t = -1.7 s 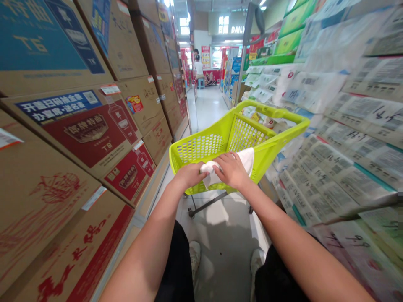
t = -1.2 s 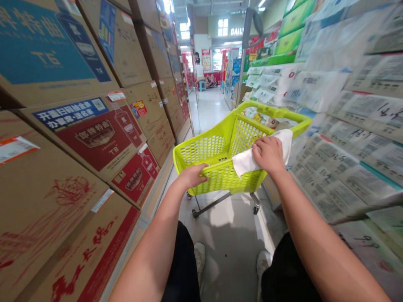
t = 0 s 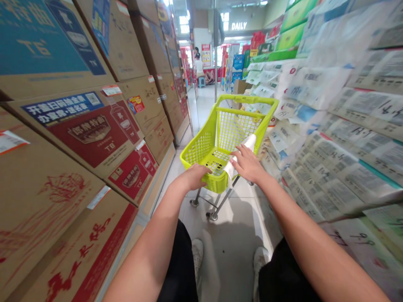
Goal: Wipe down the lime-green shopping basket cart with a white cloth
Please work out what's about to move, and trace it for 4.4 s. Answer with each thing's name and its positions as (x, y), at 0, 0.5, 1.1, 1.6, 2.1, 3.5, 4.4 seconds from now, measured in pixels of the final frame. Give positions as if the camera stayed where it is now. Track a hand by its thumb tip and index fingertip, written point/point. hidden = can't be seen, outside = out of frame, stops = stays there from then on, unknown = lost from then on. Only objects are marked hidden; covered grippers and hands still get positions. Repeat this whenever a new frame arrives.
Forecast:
white cloth: (240, 157) (220, 168) (226, 176) (229, 175) (237, 181) (239, 187) (235, 185)
left hand: (205, 183)/(213, 174) (197, 174)/(194, 166) (193, 174)/(191, 164) (196, 175)/(193, 163) (201, 178)/(206, 158) (206, 169)/(204, 166) (198, 168)/(199, 160)
right hand: (231, 161)/(232, 155) (214, 177)/(214, 171) (217, 179)/(221, 181) (214, 177)/(219, 178) (207, 176)/(212, 177) (207, 183)/(211, 179) (204, 179)/(207, 179)

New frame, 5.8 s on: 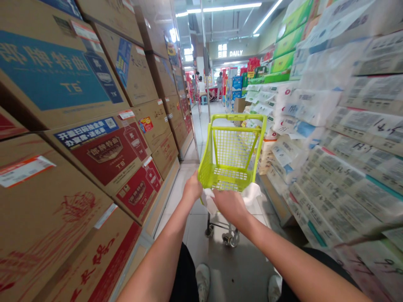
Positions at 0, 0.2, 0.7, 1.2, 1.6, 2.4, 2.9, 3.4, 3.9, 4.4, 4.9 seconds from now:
lime-green shopping basket cart: (232, 159) (233, 159) (231, 160) (231, 160) (227, 160) (213, 159) (208, 162) (210, 166) (216, 166) stops
white cloth: (233, 198) (239, 204) (232, 198) (231, 200) (232, 198) (246, 180) (253, 180) (244, 179) (249, 181) (234, 182) (241, 183)
left hand: (198, 184)/(203, 173) (202, 187)/(210, 178) (194, 181)/(198, 172) (195, 183)/(196, 176) (197, 185)/(197, 178) (217, 176)/(219, 181) (195, 171)/(190, 160) (208, 173)/(204, 171) (222, 177)/(219, 170) (214, 170)/(216, 165) (214, 172)/(212, 172)
right hand: (215, 197)/(216, 197) (211, 197)/(214, 197) (226, 199)/(224, 201) (224, 201)/(222, 201) (217, 200)/(221, 198) (230, 179)/(231, 172) (246, 169)/(252, 177) (222, 178)/(226, 174) (229, 174)/(238, 178) (241, 168)/(243, 172) (224, 175)/(226, 173)

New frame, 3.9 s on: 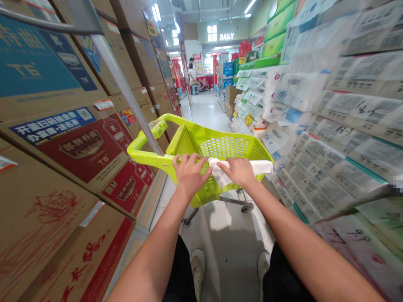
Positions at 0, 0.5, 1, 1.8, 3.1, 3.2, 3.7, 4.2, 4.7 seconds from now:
white cloth: (238, 169) (224, 171) (231, 172) (234, 172) (248, 171) (247, 171) (234, 175) (249, 169) (236, 171)
left hand: (211, 167)/(208, 160) (202, 159)/(205, 155) (202, 161)/(201, 162) (208, 165)/(207, 166) (201, 161)/(202, 163) (202, 161)/(202, 163) (207, 166)/(208, 165) (203, 169)/(209, 156) (182, 165)/(184, 155)
right hand: (218, 163)/(228, 167) (230, 157)/(233, 161) (213, 165)/(216, 163) (214, 161)/(217, 166) (239, 157)/(241, 163) (236, 158)/(239, 163) (219, 161)/(223, 168) (233, 159)/(236, 162) (223, 159)/(225, 163)

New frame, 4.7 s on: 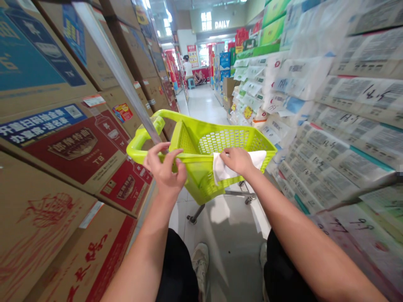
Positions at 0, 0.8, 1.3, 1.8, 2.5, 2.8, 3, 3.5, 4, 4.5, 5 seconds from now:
lime-green shopping basket cart: (204, 153) (207, 150) (208, 151) (211, 152) (213, 151) (209, 152) (207, 152) (212, 153) (211, 153) (207, 154) (204, 153)
white cloth: (236, 165) (222, 164) (233, 163) (235, 163) (232, 166) (248, 162) (245, 163) (229, 168) (247, 161) (223, 167) (242, 163)
left hand: (179, 161)/(180, 151) (182, 156)/(166, 140) (188, 158)/(179, 150) (190, 160)/(183, 151) (188, 160)/(183, 152) (179, 157)/(174, 151) (182, 158)/(175, 152) (187, 161)/(180, 154) (189, 159)/(182, 151) (181, 157)/(174, 154) (178, 156)/(171, 152)
right hand: (222, 153)/(224, 158) (211, 152)/(212, 158) (212, 149)/(218, 155) (221, 149)/(223, 154) (216, 152)/(216, 154) (232, 152)/(230, 151) (225, 152)/(223, 152) (210, 154)/(210, 151) (230, 147)/(233, 154) (208, 157)/(209, 155) (228, 151)/(232, 154)

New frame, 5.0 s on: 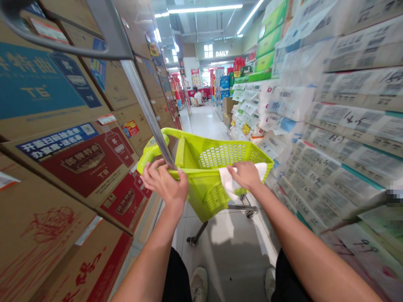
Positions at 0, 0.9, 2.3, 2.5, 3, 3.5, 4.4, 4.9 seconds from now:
lime-green shopping basket cart: (204, 169) (208, 168) (207, 169) (204, 167) (202, 163) (200, 161) (206, 161) (206, 162)
white cloth: (241, 179) (241, 175) (224, 179) (228, 173) (235, 166) (240, 168) (203, 168) (204, 165)
left hand: (180, 172)/(174, 169) (187, 170)/(179, 165) (178, 177)/(178, 169) (185, 180)/(189, 171) (183, 172)/(176, 155) (209, 177)/(205, 158) (168, 147)/(174, 150) (186, 143)/(179, 132)
right hand: (227, 167)/(231, 170) (234, 163)/(234, 166) (211, 174)/(212, 169) (217, 167)/(215, 165) (247, 146)/(243, 156) (259, 135)/(241, 138) (204, 171)/(207, 158) (218, 155)/(219, 156)

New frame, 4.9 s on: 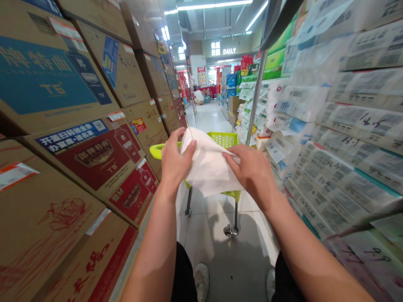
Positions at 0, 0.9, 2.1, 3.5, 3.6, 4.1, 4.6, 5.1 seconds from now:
lime-green shopping basket cart: (213, 161) (216, 161) (225, 164) (224, 165) (224, 166) (223, 166) (227, 166) (227, 166)
white cloth: (211, 164) (211, 162) (244, 161) (243, 163) (245, 164) (245, 165) (256, 161) (258, 162)
left hand: (194, 141)/(186, 130) (169, 145)/(173, 151) (197, 157)/(196, 165) (198, 166)/(194, 150) (195, 168)/(192, 151) (200, 170)/(198, 158) (192, 165)/(200, 165) (191, 163)/(198, 166)
right hand: (225, 154)/(226, 156) (210, 159)/(221, 165) (246, 145)/(253, 156) (220, 154)/(224, 149) (225, 152)/(232, 151) (218, 163)/(227, 147) (232, 157)/(240, 145) (235, 152)/(240, 146)

